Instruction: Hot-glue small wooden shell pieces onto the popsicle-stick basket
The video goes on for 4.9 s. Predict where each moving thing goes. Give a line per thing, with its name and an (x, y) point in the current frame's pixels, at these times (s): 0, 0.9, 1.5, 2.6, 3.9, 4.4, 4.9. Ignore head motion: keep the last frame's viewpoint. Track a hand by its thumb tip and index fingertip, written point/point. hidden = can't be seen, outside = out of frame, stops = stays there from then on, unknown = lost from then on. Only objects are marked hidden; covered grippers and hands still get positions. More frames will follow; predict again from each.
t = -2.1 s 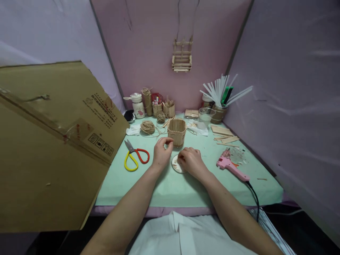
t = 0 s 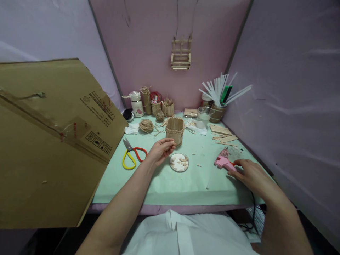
right hand: (228, 170)/(231, 165) (174, 159)/(175, 162) (179, 146)/(178, 148) (180, 153)/(179, 155) (182, 164)/(181, 160) (187, 158)/(184, 155) (185, 153)/(182, 150)

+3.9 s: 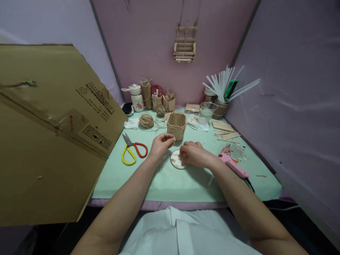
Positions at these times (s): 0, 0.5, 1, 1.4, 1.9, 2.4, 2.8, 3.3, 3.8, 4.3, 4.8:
right hand: (183, 161)/(182, 156) (188, 155)/(186, 151) (186, 149)/(183, 147) (187, 156)/(186, 159) (184, 157)/(182, 160) (185, 156)/(183, 159) (183, 154)/(182, 157) (180, 137)/(179, 140) stops

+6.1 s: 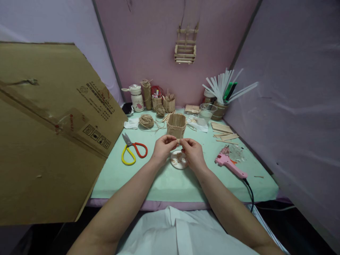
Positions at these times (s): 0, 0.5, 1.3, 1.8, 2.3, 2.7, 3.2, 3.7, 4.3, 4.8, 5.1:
pink hot glue gun: (226, 161) (226, 161) (226, 161) (226, 161) (226, 161) (226, 161) (226, 161) (226, 161) (225, 160) (228, 151) (212, 153)
small wooden shell piece: (181, 141) (181, 141) (181, 141) (180, 140) (181, 141) (181, 141) (184, 142) (191, 154) (198, 169) stops
right hand: (180, 139)/(179, 142) (180, 140)/(179, 142) (181, 139)/(179, 142) (181, 139)/(180, 141) (181, 139)/(180, 141) (182, 139)/(181, 142) (186, 140)/(185, 143) (201, 165)/(198, 171) (225, 164)/(228, 159) (227, 155)/(218, 155) (214, 156)/(203, 156)

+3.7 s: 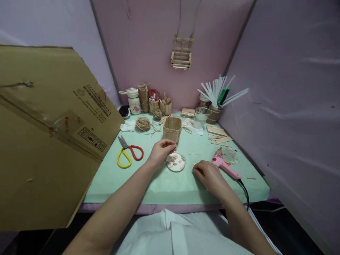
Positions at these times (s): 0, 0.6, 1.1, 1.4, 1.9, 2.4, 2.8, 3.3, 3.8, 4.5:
pink hot glue gun: (223, 164) (220, 162) (221, 154) (206, 156) (203, 157) (203, 157) (203, 157) (203, 158) (212, 161) (222, 164)
small wooden shell piece: (186, 157) (193, 172) (193, 172) (193, 172) (193, 172) (193, 172) (193, 172) (193, 172) (193, 172) hidden
right hand: (196, 168)/(193, 173) (219, 166)/(222, 162) (220, 157)/(213, 158) (208, 159)/(198, 159) (207, 160)/(197, 164) (207, 160)/(197, 164) (207, 160)/(198, 166) (206, 160)/(198, 167) unknown

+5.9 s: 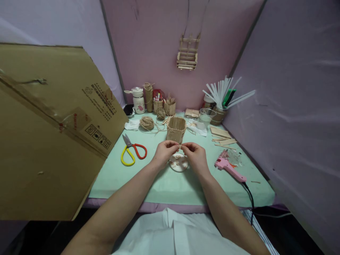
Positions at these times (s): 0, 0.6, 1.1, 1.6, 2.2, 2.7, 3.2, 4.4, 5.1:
pink hot glue gun: (226, 166) (226, 166) (226, 166) (226, 166) (226, 166) (226, 166) (226, 166) (225, 164) (222, 160)
left hand: (182, 146)/(179, 146) (182, 147)/(180, 146) (181, 145)/(177, 143) (181, 146)/(178, 145) (181, 147)/(178, 146) (178, 145)/(178, 143) (179, 145)/(180, 145) (176, 140)/(173, 141) (178, 141)/(175, 142)
right hand: (181, 146)/(181, 146) (181, 146)/(181, 147) (183, 145)/(182, 147) (181, 147)/(181, 149) (180, 146)/(181, 149) (183, 146)/(183, 149) (187, 144)/(185, 145) (223, 169)/(228, 166) (222, 161)/(222, 159)

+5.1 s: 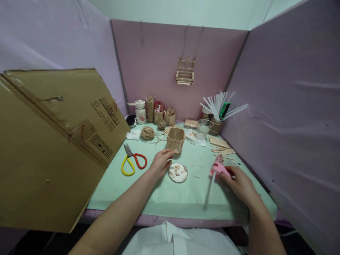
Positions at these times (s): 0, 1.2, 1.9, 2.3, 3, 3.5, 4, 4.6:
pink hot glue gun: (220, 171) (220, 175) (220, 175) (220, 175) (220, 173) (238, 171) (238, 180) (235, 180)
small wooden shell piece: (176, 151) (181, 155) (179, 153) (179, 152) (183, 158) (193, 169) (196, 175) (196, 175)
left hand: (177, 151)/(174, 152) (181, 155)/(181, 157) (179, 153)/(177, 153) (179, 153)/(177, 153) (182, 159)/(184, 159) (187, 172)/(193, 172) (192, 177)/(197, 179) (193, 177)/(196, 177)
right hand: (220, 172)/(221, 169) (184, 156)/(183, 157) (189, 158)/(185, 156) (227, 163)/(225, 167) (217, 176)/(222, 175) (241, 176)/(230, 181) (243, 184)/(238, 188) (239, 183)/(232, 191)

